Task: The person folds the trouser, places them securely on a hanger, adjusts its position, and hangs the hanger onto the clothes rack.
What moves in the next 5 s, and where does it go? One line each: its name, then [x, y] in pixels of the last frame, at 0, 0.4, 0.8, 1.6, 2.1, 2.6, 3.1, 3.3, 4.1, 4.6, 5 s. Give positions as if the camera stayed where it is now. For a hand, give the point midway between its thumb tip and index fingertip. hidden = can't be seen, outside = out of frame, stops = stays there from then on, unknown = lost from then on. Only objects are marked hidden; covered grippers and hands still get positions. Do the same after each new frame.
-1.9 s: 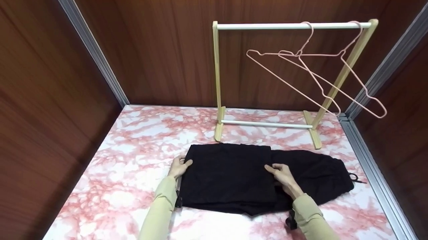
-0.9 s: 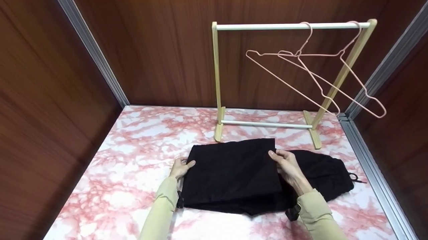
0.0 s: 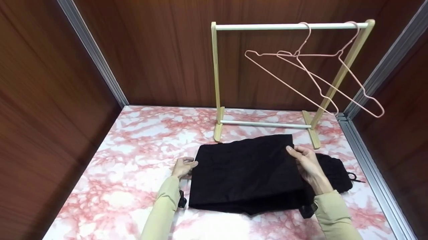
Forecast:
black trousers: [263, 175] [265, 176] [266, 178] [256, 178] [256, 179] [257, 179] [257, 178] [258, 177] [260, 179] [245, 182] [246, 182]
left hand: [199, 159] [202, 159] [204, 160] [208, 148] [211, 147] [211, 145] [210, 144] [212, 144] [212, 142] [202, 142] [203, 143]
right hand: [292, 148] [300, 153] [301, 165] [288, 169] [291, 173] [288, 164] [295, 159] [301, 156] [313, 162] [298, 174] [302, 170]

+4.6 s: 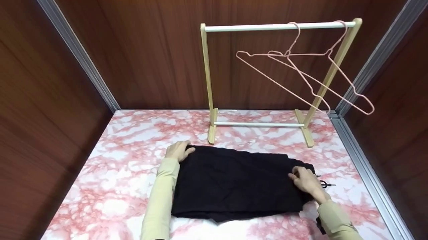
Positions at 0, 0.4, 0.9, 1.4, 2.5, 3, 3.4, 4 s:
black trousers: [241, 184] [242, 184] [249, 183] [254, 184] stops
left hand: [196, 145] [197, 146] [203, 147] [207, 146] [207, 144] [210, 141] [239, 163] [235, 166]
right hand: [293, 173] [297, 169] [311, 167] [319, 169] [317, 173] [318, 172] [290, 163] [291, 165]

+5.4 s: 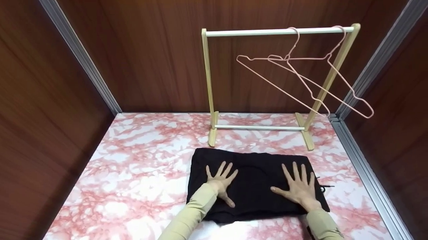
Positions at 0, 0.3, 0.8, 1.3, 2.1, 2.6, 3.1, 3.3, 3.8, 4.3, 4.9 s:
left hand: [239, 185] [231, 170] [198, 162] [197, 169] [198, 169] [201, 170] stops
right hand: [280, 174] [280, 174] [281, 174] [280, 175] [283, 172] [286, 169] [291, 160] [298, 150] [309, 121] [316, 99] [314, 95]

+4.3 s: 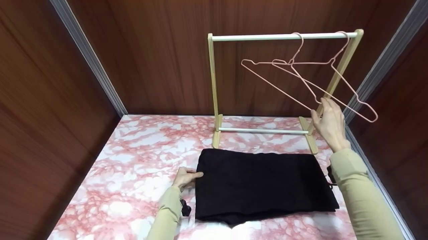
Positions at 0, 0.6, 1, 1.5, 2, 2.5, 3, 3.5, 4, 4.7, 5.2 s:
pink wire hanger: [289, 81] [289, 81] [289, 81] [289, 82] [288, 80] [288, 79] [279, 98] [268, 130] [260, 163] [254, 168] [251, 166]
right hand: [320, 103] [318, 98] [317, 100] [318, 102] [320, 101] [321, 101] [309, 118] [290, 154] [276, 184] [269, 192] [258, 191]

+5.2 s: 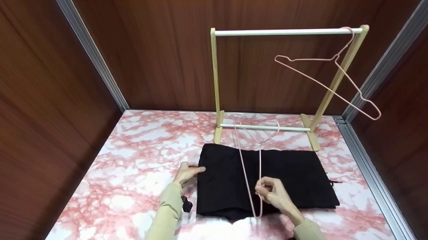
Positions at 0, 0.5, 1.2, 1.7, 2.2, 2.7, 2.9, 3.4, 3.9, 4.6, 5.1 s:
black trousers: [263, 181] [264, 181] [265, 181] [265, 181] [265, 181] [267, 181] [269, 181] [273, 182] stops
pink wire hanger: [252, 162] [248, 166] [247, 165] [248, 168] [249, 173] [243, 174] [245, 174] [246, 176] [253, 178] stops
left hand: [208, 166] [209, 164] [210, 164] [210, 163] [211, 162] [216, 160] [222, 159] [240, 160] [248, 167] [252, 175] [254, 176]
right hand: [259, 187] [250, 188] [252, 173] [256, 167] [259, 162] [253, 163] [255, 164] [260, 163] [268, 164] stops

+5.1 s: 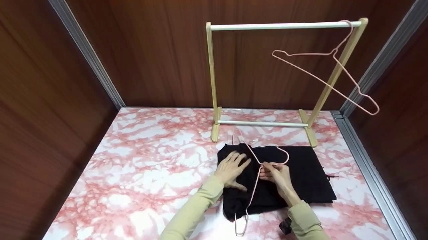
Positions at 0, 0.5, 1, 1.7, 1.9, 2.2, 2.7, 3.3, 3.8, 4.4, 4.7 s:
pink wire hanger: [249, 175] [249, 175] [249, 174] [249, 175] [249, 175] [249, 175] [248, 174] [227, 174] [224, 173] stops
left hand: [252, 172] [249, 188] [251, 188] [252, 175] [252, 174] [251, 173] [243, 158] [227, 152] [222, 157] stops
right hand: [265, 162] [265, 162] [265, 162] [266, 162] [265, 163] [265, 163] [264, 162] [245, 162] [256, 162] [254, 161] [253, 161]

